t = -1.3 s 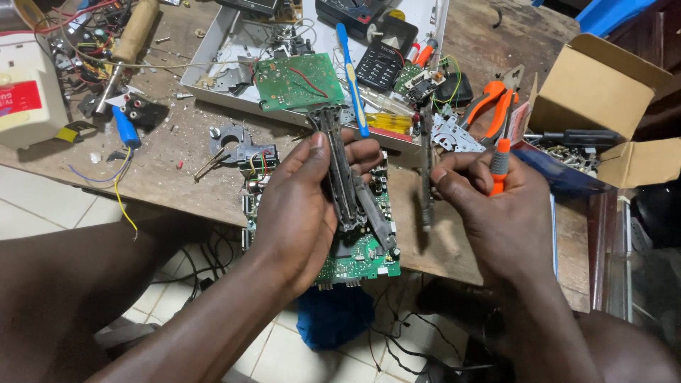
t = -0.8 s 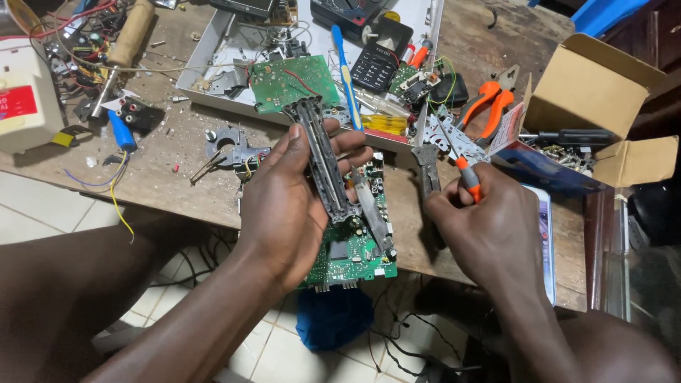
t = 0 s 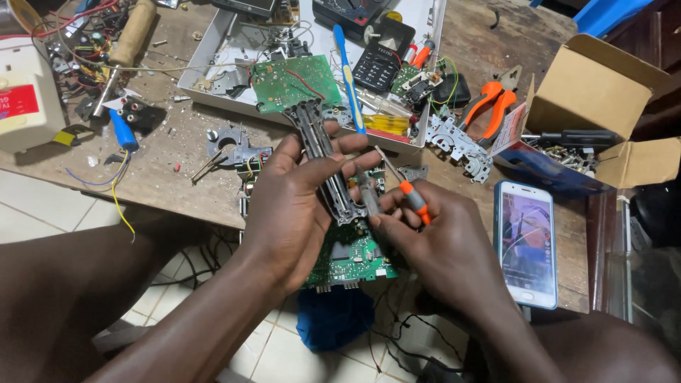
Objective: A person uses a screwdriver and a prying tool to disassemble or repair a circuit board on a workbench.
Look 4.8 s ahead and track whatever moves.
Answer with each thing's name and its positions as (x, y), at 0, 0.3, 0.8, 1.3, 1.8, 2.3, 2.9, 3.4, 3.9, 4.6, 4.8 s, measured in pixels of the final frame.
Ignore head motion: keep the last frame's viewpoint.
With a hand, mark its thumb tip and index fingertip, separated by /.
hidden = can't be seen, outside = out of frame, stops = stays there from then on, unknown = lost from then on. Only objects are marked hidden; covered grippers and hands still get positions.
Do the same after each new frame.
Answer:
black plastic roller frame: (322, 162) (322, 157) (360, 189) (346, 175) (309, 144) (308, 149) (299, 136) (311, 150) (332, 172) (363, 206) (365, 207)
orange and grey screwdriver: (408, 190) (459, 174) (512, 154) (503, 156) (403, 205) (407, 210) (409, 211) (412, 204) (458, 174) (465, 169) (464, 169)
flat silver metal strip: (369, 200) (404, 186) (438, 163) (431, 158) (394, 115) (400, 120) (399, 103) (403, 116) (422, 147) (434, 160) (433, 161)
left hand: (348, 151)/(336, 127) (344, 167)/(338, 123) (400, 200)/(388, 157) (391, 190)/(375, 156) (366, 156)/(340, 122) (366, 162)/(338, 126) (359, 155)/(330, 112) (370, 164)/(340, 132) (386, 187)/(361, 153) (365, 175)/(386, 170) (372, 189)/(394, 174)
right hand: (376, 219)/(382, 216) (402, 200)/(416, 195) (438, 175)/(484, 192) (475, 152)/(444, 182) (386, 197)/(386, 166) (385, 199)/(389, 196) (384, 206)/(385, 197) (393, 196)/(394, 177) (422, 173)/(418, 165) (432, 168)/(427, 160) (430, 172)/(429, 169)

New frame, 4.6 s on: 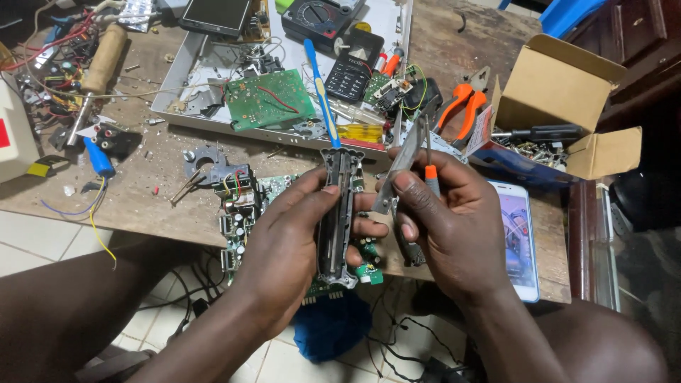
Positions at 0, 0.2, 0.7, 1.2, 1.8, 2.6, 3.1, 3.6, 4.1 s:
black plastic roller frame: (337, 217) (339, 218) (343, 214) (335, 213) (338, 216) (342, 214) (343, 219) (349, 226) (346, 222)
orange and grey screwdriver: (431, 174) (430, 175) (432, 174) (426, 177) (420, 190) (455, 181) (439, 195) (457, 172) (447, 200)
flat silver metal strip: (400, 168) (399, 168) (401, 170) (401, 173) (398, 178) (400, 186) (397, 191) (394, 207) (401, 193)
left hand: (335, 187)/(358, 179) (343, 199)/(365, 183) (346, 197)/(368, 198) (347, 192)/(357, 197) (376, 212)/(368, 202) (375, 219)/(370, 209) (369, 213)/(375, 198) (373, 214)/(380, 204) (376, 217)/(378, 206)
right hand: (399, 176)/(396, 167) (398, 180)/(398, 176) (400, 176)/(397, 173) (386, 186)/(387, 175) (386, 188)/(393, 200) (434, 164)/(429, 165) (433, 163)/(422, 170) (432, 169)/(436, 164) (448, 153)/(414, 166)

